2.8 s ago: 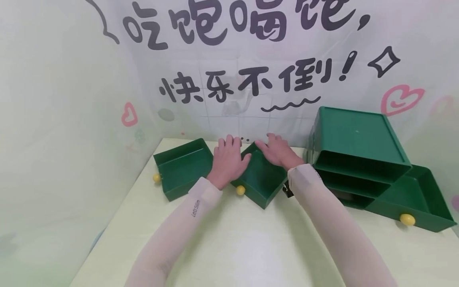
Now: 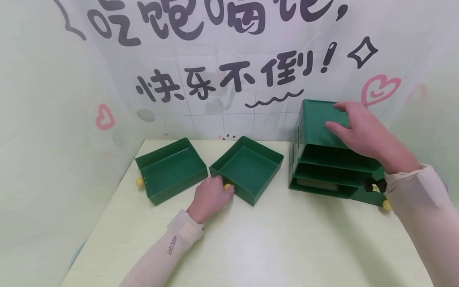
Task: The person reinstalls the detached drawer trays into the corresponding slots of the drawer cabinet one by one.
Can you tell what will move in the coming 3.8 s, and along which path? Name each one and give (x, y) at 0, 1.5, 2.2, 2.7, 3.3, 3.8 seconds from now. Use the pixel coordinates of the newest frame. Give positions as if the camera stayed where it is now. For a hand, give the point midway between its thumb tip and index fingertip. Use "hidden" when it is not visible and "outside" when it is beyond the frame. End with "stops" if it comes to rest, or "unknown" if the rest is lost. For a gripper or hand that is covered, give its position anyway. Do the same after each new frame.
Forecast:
green three-slot drawer cabinet: (336, 147) (336, 147) (334, 148) (331, 149) (326, 150) (326, 150)
right hand: (322, 114) (363, 123) (360, 124) (359, 125) (352, 130) (352, 127)

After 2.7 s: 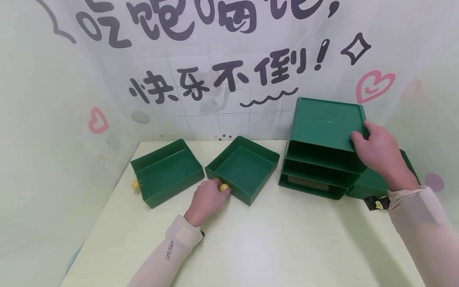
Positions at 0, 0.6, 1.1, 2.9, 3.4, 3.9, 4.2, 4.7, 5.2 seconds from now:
green drawer tray with yellow knob: (243, 170) (242, 169) (241, 168) (235, 179) (238, 183) (244, 185) (245, 186) (247, 186) (252, 187)
green three-slot drawer cabinet: (326, 147) (321, 148) (320, 148) hidden (326, 147) (322, 144) (318, 142) stops
left hand: (220, 191) (217, 187) (213, 188) (200, 199) (202, 203) (206, 204) (207, 203) (209, 202) (214, 202)

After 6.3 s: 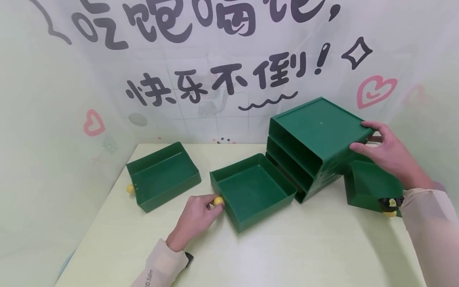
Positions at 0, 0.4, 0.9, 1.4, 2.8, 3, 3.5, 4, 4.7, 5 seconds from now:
green drawer tray with yellow knob: (253, 191) (257, 191) (260, 190) (262, 191) (265, 191) (265, 190) (267, 189) (268, 188) stops
left hand: (215, 205) (219, 204) (222, 202) (224, 205) (229, 206) (231, 205) (234, 202) (237, 200) (242, 199) (244, 199)

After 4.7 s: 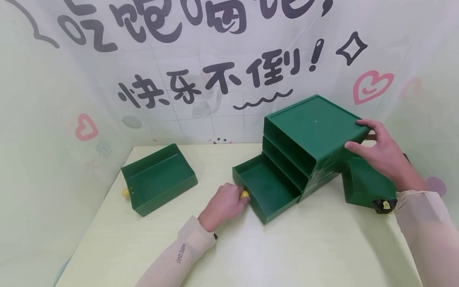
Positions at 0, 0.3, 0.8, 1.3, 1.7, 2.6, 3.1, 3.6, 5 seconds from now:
green drawer tray with yellow knob: (266, 187) (267, 187) (269, 186) (271, 185) (272, 184) (274, 182) (275, 181) (277, 180) (279, 178)
left hand: (238, 200) (240, 200) (244, 198) (248, 195) (251, 192) (259, 186) (259, 187) (263, 185) (270, 183)

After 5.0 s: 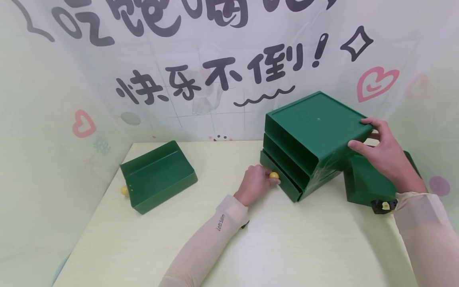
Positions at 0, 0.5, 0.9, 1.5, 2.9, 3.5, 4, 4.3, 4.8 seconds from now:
green drawer tray with yellow knob: (280, 177) (282, 177) (280, 176) (279, 176) (266, 180) stops
green three-slot drawer cabinet: (314, 143) (314, 142) (314, 142) (314, 142) (314, 144) (310, 144) (305, 145) (302, 145) (297, 145)
left hand: (270, 182) (272, 180) (271, 181) (270, 178) (149, 164) (110, 177) (105, 193) (112, 193) (117, 189)
right hand: (349, 129) (348, 130) (348, 130) (349, 131) (349, 131) (344, 131) (338, 132) (336, 132) (330, 133)

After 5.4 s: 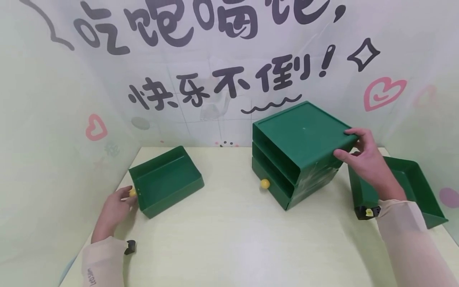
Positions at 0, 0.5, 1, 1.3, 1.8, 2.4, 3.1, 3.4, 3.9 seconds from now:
green drawer tray with yellow knob: (166, 181) (167, 182) (168, 182) (168, 181) (175, 178) (193, 176) (210, 175) (218, 176) (226, 177)
left hand: (127, 190) (130, 194) (133, 194) (133, 191) (137, 186) (151, 182) (166, 180) (175, 180) (182, 180)

